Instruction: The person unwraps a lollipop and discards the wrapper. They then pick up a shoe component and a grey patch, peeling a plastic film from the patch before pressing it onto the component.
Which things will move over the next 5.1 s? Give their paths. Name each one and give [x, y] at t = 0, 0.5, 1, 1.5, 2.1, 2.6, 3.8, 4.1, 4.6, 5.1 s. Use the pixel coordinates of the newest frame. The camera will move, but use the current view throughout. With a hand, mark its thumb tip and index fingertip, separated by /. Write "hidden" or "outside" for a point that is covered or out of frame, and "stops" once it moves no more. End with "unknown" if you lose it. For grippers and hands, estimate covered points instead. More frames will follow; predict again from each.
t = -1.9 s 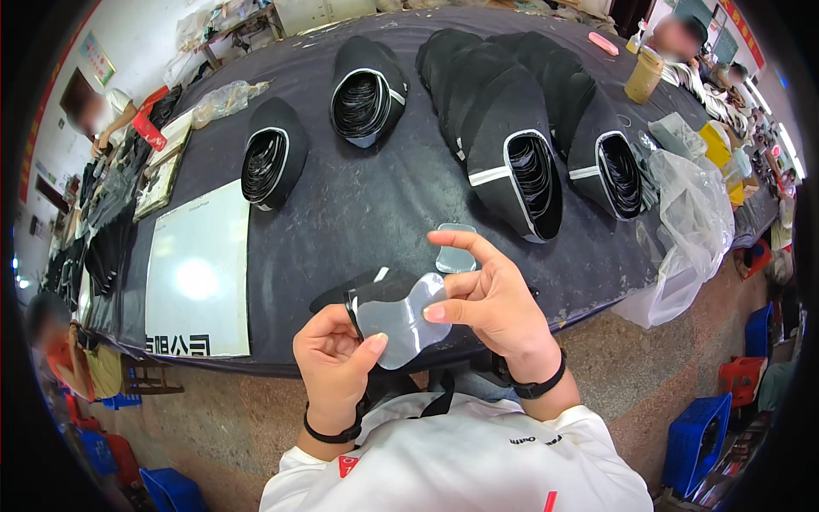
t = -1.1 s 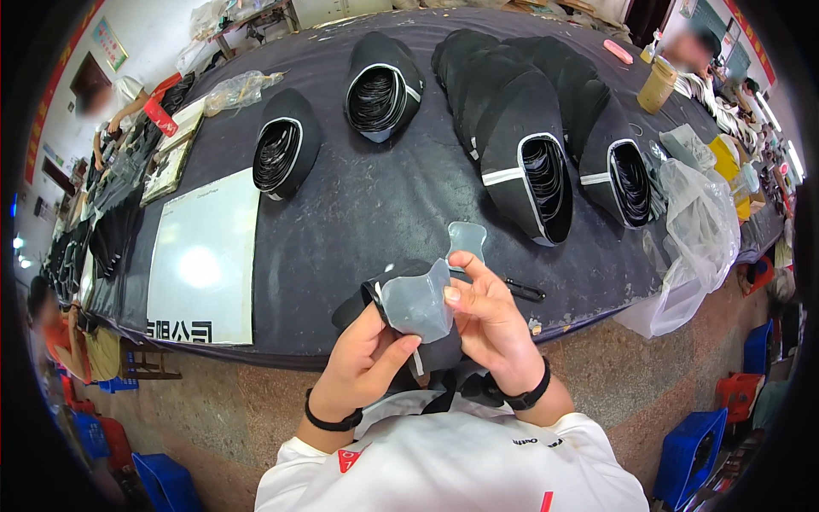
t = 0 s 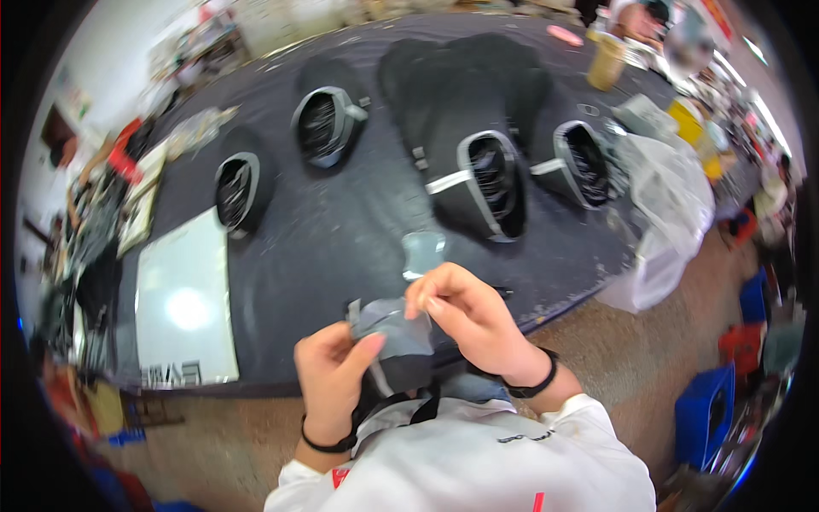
black shoe upper with white trim: [394, 348] [302, 332] [352, 281] [369, 305] [367, 300] [350, 291] [373, 293] [379, 286] [311, 136] [325, 100]
grey heel patch: [394, 328] [265, 338] [371, 313] [383, 347] [383, 347] [365, 319] [376, 337] [382, 321] [305, 249] [312, 202]
left hand: [373, 338]/[372, 329] [229, 378]/[229, 334] [347, 333]/[351, 286] [384, 358]/[371, 311] [385, 357]/[373, 312] [358, 338]/[353, 292] [346, 288]/[377, 282] [418, 342]/[401, 305] [333, 268]/[308, 172] [326, 173]/[329, 131]
right hand: [425, 307]/[425, 304] [661, 273]/[664, 271] [607, 257]/[613, 241] [415, 339]/[410, 301] [411, 312]/[410, 305] [410, 287]/[412, 284] [401, 280]/[386, 301] [417, 264]/[416, 306] [425, 292]/[401, 279] [431, 344]/[425, 331]

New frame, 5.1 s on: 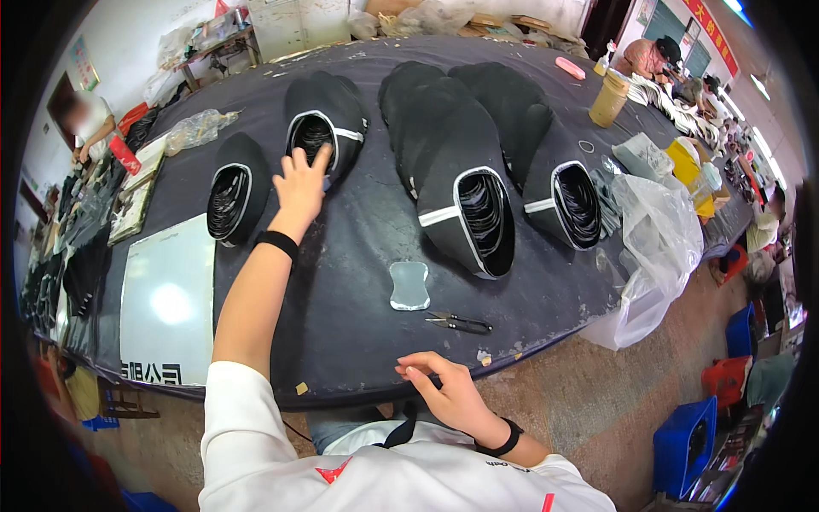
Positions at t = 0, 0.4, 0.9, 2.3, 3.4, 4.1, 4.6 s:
grey heel patch: [309, 230] [313, 206] [318, 186] stops
black shoe upper with white trim: [238, 187] [238, 187] [238, 187] [238, 187] [238, 187] [274, 264] [325, 296]
grey heel patch: hidden hidden [411, 278] [385, 332] [400, 342] [402, 327] [384, 330]
stack of grey heel patches: [409, 285] [409, 285] [407, 285] [385, 338] [416, 286] stops
left hand: [319, 191]/[326, 150] [373, 221]/[356, 170] [410, 403]/[403, 375] [379, 344]/[380, 341] [270, 269]/[235, 233] [284, 259]/[283, 273] [334, 307]/[345, 322]
right hand: [409, 373]/[403, 360] [415, 319]/[411, 294] [414, 310]/[414, 295] [399, 350]/[398, 335] [413, 339]/[405, 332] [398, 329]/[398, 321] [375, 328]/[381, 319]

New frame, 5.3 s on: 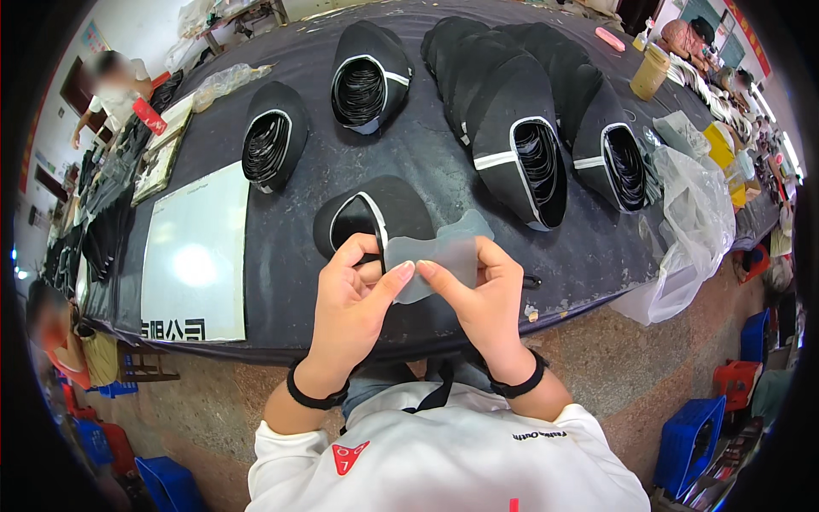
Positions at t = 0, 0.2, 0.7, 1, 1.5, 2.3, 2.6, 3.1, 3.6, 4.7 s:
black shoe upper with white trim: [374, 228] [371, 223] [385, 233] [384, 236] [390, 260] [421, 268] [454, 262] [400, 241] [451, 266] [432, 246]
grey heel patch: [431, 266] [416, 261] [407, 280] [407, 268] [423, 260] [447, 289] [425, 265] [418, 267] [459, 326] [434, 288]
clear plastic film: hidden [433, 250] [417, 275] [417, 264] [426, 256] [451, 287] [625, 257] hidden hidden hidden
left hand: [409, 268]/[403, 252] [397, 267]/[389, 249] [381, 275]/[380, 259] [379, 270]/[380, 280] [402, 293]/[403, 281] [439, 294]/[439, 289] [367, 269]/[378, 242] [386, 284]/[396, 248] [431, 335]/[438, 294] [406, 306]/[416, 264]
right hand: [426, 268]/[439, 253] [419, 267]/[445, 221] [439, 276]/[426, 228] [438, 271]/[432, 225] [463, 258]/[471, 223] [467, 290]/[465, 284] [645, 259]/[643, 258] [667, 280]/[679, 276] [484, 307]/[481, 285] [478, 292]/[481, 295]

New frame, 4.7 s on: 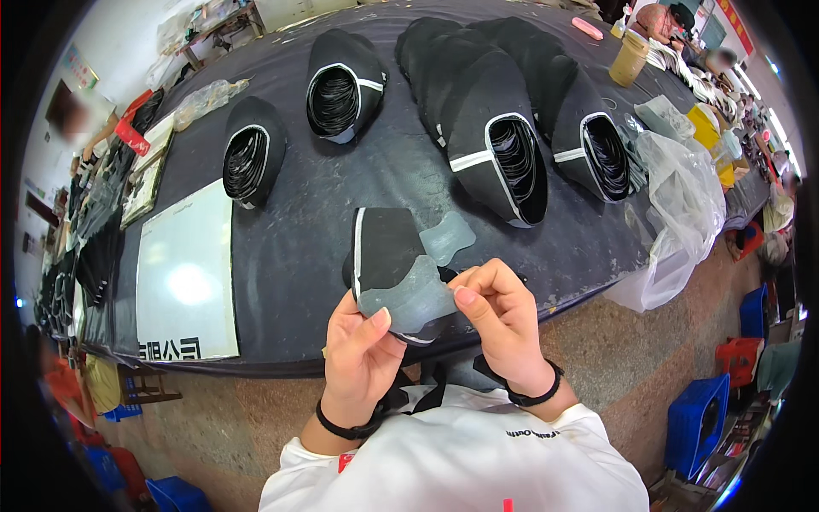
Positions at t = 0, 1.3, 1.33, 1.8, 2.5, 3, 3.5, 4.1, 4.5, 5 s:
black shoe upper with white trim: [390, 262] [359, 175] [345, 132] [345, 79] stops
grey heel patch: [409, 297] [356, 283] [338, 249] [342, 139] stops
grey heel patch: hidden hidden hidden hidden hidden hidden hidden [411, 262] [400, 275] [409, 292]
stack of grey heel patches: [447, 238] [447, 238] [447, 238] [447, 238] [447, 238] [447, 238] [442, 241] [412, 266] [398, 280] [412, 300]
left hand: [385, 316]/[394, 274] [363, 291]/[363, 213] [346, 264]/[346, 172] [322, 151]/[347, 103] [340, 147]/[327, 108] [341, 141]/[317, 104] [432, 331]/[431, 268] [410, 306]/[409, 292] [410, 304]/[409, 297] [415, 320]/[419, 314]
right hand: [458, 297]/[462, 299] [473, 283]/[445, 284] [472, 281]/[446, 281] [467, 313]/[450, 318] [453, 327]/[446, 324] [445, 319]/[444, 310] [456, 257]/[450, 244] [430, 313]/[420, 264] [431, 324]/[418, 278] [438, 318]/[433, 295]

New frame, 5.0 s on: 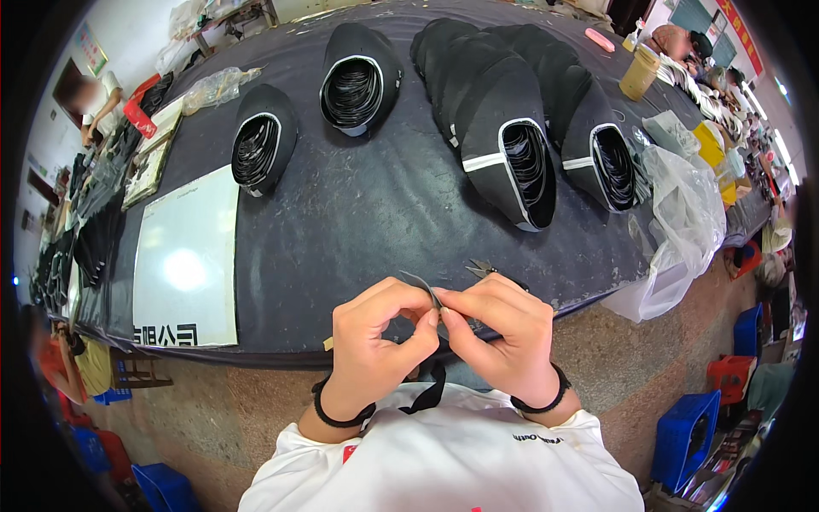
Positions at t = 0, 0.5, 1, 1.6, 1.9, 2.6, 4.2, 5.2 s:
black shoe upper with white trim: [265, 138] [265, 138] [265, 138] [319, 216] [357, 256] [352, 247] [347, 261] [345, 260]
grey heel patch: [421, 287] [382, 269] [438, 282] [450, 275] [428, 276] [422, 269] [411, 262] [414, 265]
stack of grey heel patches: [429, 293] [468, 234] [458, 231] stops
left hand: [424, 315]/[429, 309] [348, 284]/[353, 281] [292, 203]/[257, 177] [329, 211]/[322, 227] [373, 247]/[391, 262] [392, 274]/[402, 256] [382, 273]/[387, 258] [386, 275]/[390, 260]
right hand: [449, 313]/[446, 290] [498, 237]/[501, 216] [464, 288]/[459, 266] [448, 278]/[451, 270] [426, 272]/[430, 264] [415, 272]/[427, 257] outside [430, 506]/[461, 506]

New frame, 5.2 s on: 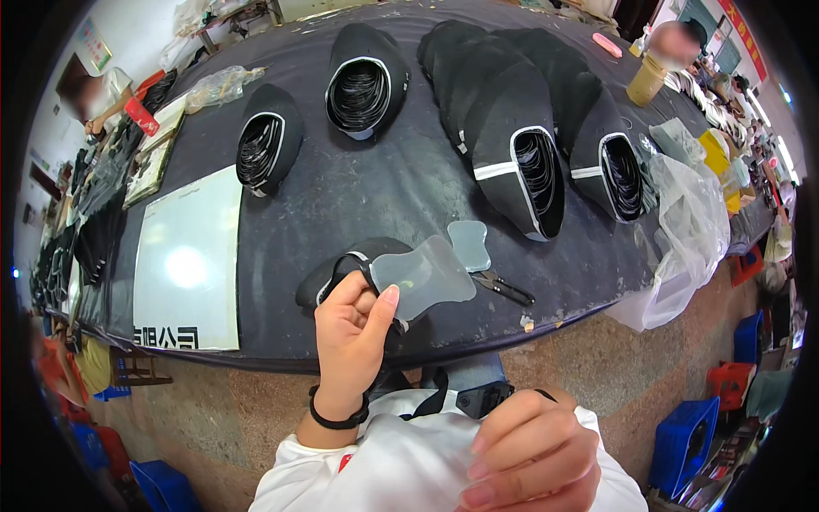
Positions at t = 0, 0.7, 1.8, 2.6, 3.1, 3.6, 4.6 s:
black shoe upper with white trim: [352, 271] [354, 274] [352, 276] [354, 275] [356, 272] [359, 272] [364, 298]
grey heel patch: [422, 278] [424, 278] [427, 279] [426, 283] [414, 283] [414, 298] [412, 302]
left hand: [394, 288]/[398, 272] [396, 289]/[402, 277] [398, 288]/[404, 273] [400, 290]/[403, 283] [386, 290]/[388, 276] [382, 308]/[381, 285] [383, 302]/[390, 290]
right hand: outside [434, 494]/[451, 491] [432, 430]/[428, 422] outside outside [443, 310]/[468, 274] [447, 289]/[443, 229]

